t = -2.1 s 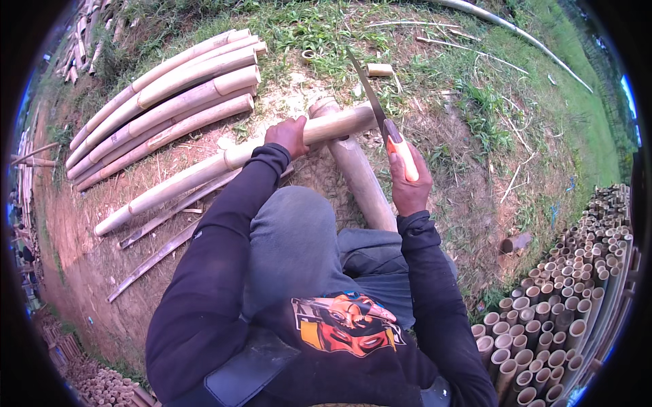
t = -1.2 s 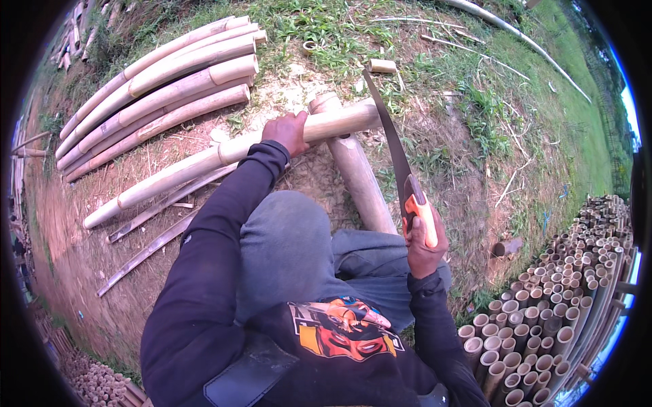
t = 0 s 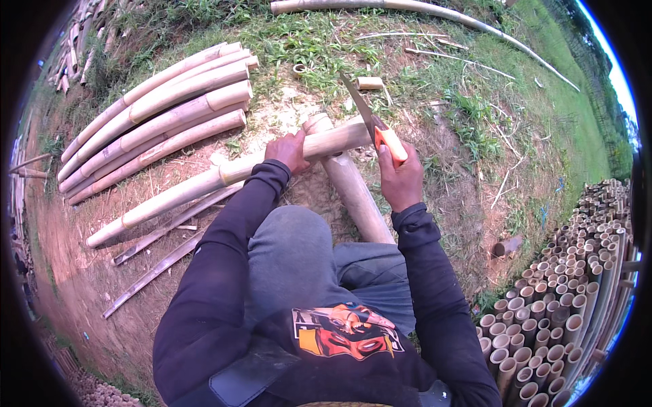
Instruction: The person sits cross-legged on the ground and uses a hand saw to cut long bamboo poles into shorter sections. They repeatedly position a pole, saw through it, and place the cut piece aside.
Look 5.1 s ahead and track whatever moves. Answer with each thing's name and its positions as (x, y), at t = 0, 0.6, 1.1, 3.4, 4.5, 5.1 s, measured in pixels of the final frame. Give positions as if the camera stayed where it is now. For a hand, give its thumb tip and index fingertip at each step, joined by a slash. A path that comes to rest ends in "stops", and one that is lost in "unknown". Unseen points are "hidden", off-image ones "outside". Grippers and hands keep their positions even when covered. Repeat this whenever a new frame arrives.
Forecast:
hand saw with orange handle: (371, 120) (372, 125) (371, 122) (394, 205) (380, 153) (375, 132)
short greenish-tan bamboo pole: (224, 175) (224, 174) (223, 176) (225, 176) (220, 174) (185, 190)
left hand: (306, 164)/(298, 139) (307, 164)/(300, 140) (308, 163)/(300, 138) (309, 168)/(303, 142) (308, 162)/(301, 137) (283, 188)/(272, 149)
right hand: (383, 150)/(391, 147) (387, 165)/(393, 163) (385, 162)/(392, 160) (403, 252)/(410, 243) (394, 211)/(401, 207) (401, 165)/(404, 149)

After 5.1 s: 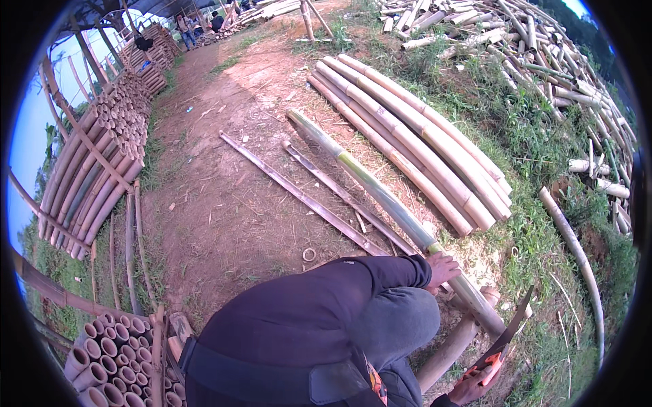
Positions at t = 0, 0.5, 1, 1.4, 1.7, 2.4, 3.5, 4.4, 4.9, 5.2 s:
short greenish-tan bamboo pole: (397, 212) (394, 205) (394, 206) (393, 207) (394, 206) (394, 206) (369, 204) (401, 214) (418, 232) (427, 244)
left hand: (433, 296)/(458, 273) (430, 297)/(457, 273) (429, 295)/(456, 274) (424, 301)/(457, 272) (427, 299)/(458, 273) (426, 299)/(456, 272) (413, 254)/(424, 260) (403, 277)/(415, 273) (445, 297)/(464, 274) (451, 301)/(471, 287)
right hand: (492, 368)/(500, 363) (489, 365)/(502, 356) (491, 365)/(503, 357) (496, 374)/(504, 358) (486, 365)/(501, 356) (489, 361)/(503, 357) (509, 346)/(514, 343) (490, 359)/(494, 357) (487, 364)/(495, 362) (489, 367)/(492, 366)

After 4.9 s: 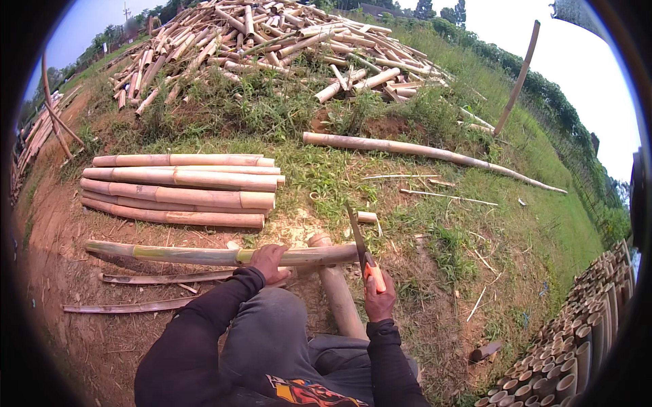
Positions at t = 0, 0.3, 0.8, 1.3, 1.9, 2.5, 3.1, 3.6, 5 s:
hand saw with orange handle: (363, 252) (364, 252) (370, 293) (360, 244) (361, 254) (360, 243) (364, 260) (372, 297) (363, 253)
short greenish-tan bamboo pole: (222, 256) (239, 258) (240, 257) (237, 258) (241, 260) (239, 259) (233, 259) (241, 260) (232, 258)
left hand: (289, 276)/(285, 249) (301, 273)/(302, 251) (300, 271)/(301, 251) (305, 271)/(306, 252) (307, 270)/(305, 252) (306, 270)/(304, 252) (306, 271)/(308, 254) (307, 270)/(311, 250) (307, 270)/(313, 255)
right hand: (371, 278)/(377, 270) (375, 278)/(379, 274) (377, 327)/(381, 326) (366, 267)/(370, 272) (373, 285)/(376, 289) (369, 273)/(371, 277) (375, 287)/(378, 291) (381, 333)/(383, 332) (373, 274)/(374, 279)

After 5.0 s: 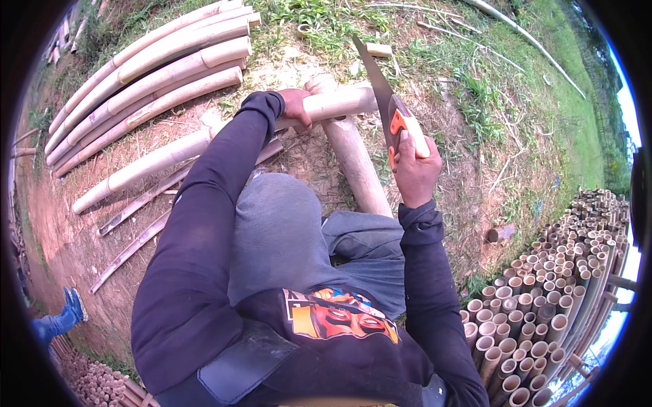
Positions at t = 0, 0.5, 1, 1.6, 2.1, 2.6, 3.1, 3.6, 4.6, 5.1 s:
hand saw with orange handle: (387, 104) (402, 170) (400, 169) (393, 132) (396, 150) (385, 122) (381, 122) (407, 146) stops
short greenish-tan bamboo pole: (208, 138) (221, 133) (222, 133) (221, 134) (221, 135) (224, 134) (227, 134) (226, 130) (154, 152) (146, 132)
left hand: (307, 127)/(313, 103) (309, 125)/(307, 98) (309, 124)/(309, 97) (309, 123)/(308, 99) (309, 123)/(306, 100) (311, 125)/(306, 99) (305, 125)/(303, 97) (311, 127)/(308, 94) (131, 151)/(136, 164) (185, 113)/(162, 133)
right hand: (404, 136)/(404, 142) (414, 223)/(415, 216) (410, 220)/(412, 214) (402, 182)/(403, 181) (405, 199)/(408, 197) (396, 167)/(401, 166) (390, 165)/(396, 166) (374, 159)/(391, 149) (342, 93)/(343, 103) (309, 224)/(309, 208)

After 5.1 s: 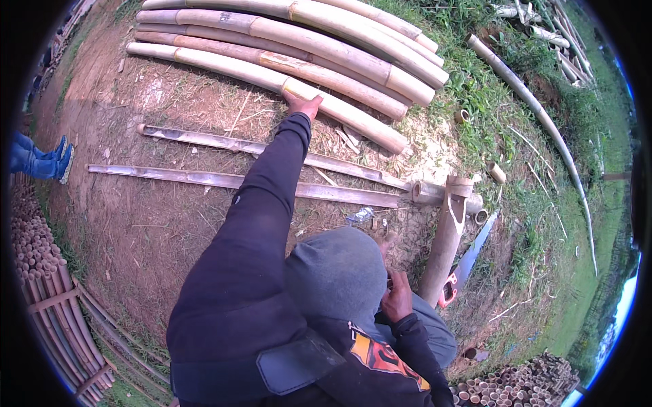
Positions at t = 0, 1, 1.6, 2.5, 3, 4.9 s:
hand saw with orange handle: (468, 263) (468, 263) (468, 263) (466, 255) (516, 132) (478, 297)
long grey-tan bamboo pole: (550, 127) (550, 127) (550, 127) (550, 127) (550, 127) (567, 244)
left hand: (319, 96)/(280, 92) (311, 118)/(304, 117) (300, 223)/(295, 221) (306, 214)/(304, 203) (373, 96)/(369, 59) (458, 182)/(476, 159)
right hand: (379, 282)/(387, 269) (389, 291)/(394, 288) (418, 298)/(425, 293) (439, 276)/(442, 280) (502, 161)/(507, 161) (444, 292)/(451, 295)

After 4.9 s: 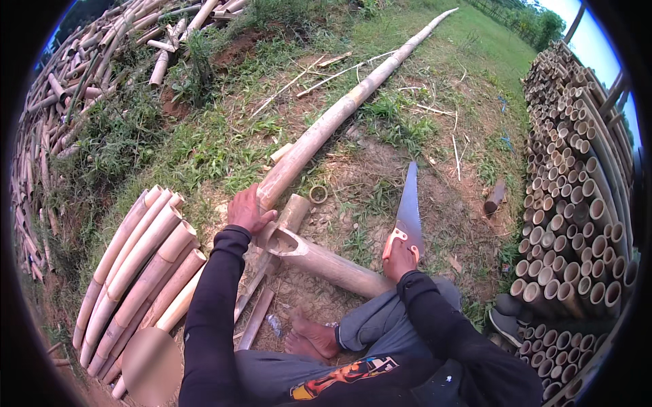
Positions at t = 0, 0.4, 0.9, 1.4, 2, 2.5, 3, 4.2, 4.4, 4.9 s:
hand saw with orange handle: (407, 216) (396, 216) (398, 216) (387, 229) stops
long grey-tan bamboo pole: (351, 100) (364, 87) (384, 96) (289, 286) (271, 263) (244, 293) (243, 293) (245, 291) (245, 291) (254, 280)
left hand: (269, 217)/(252, 189) (275, 201)/(256, 176) (257, 263)/(239, 225) outside (184, 403)/(186, 393) (204, 364)/(215, 343) (211, 354)/(213, 331) (241, 329)/(249, 328) (243, 333)/(245, 330) (209, 360)/(210, 335)
right hand: (390, 250)/(398, 241) (361, 265)/(366, 257) (369, 255)/(371, 254) (364, 171)/(342, 174) (277, 291)/(276, 294) (293, 279)/(295, 269) (281, 305)/(266, 291) (280, 343)/(282, 338) (288, 347)/(290, 338) (285, 245)/(283, 250)

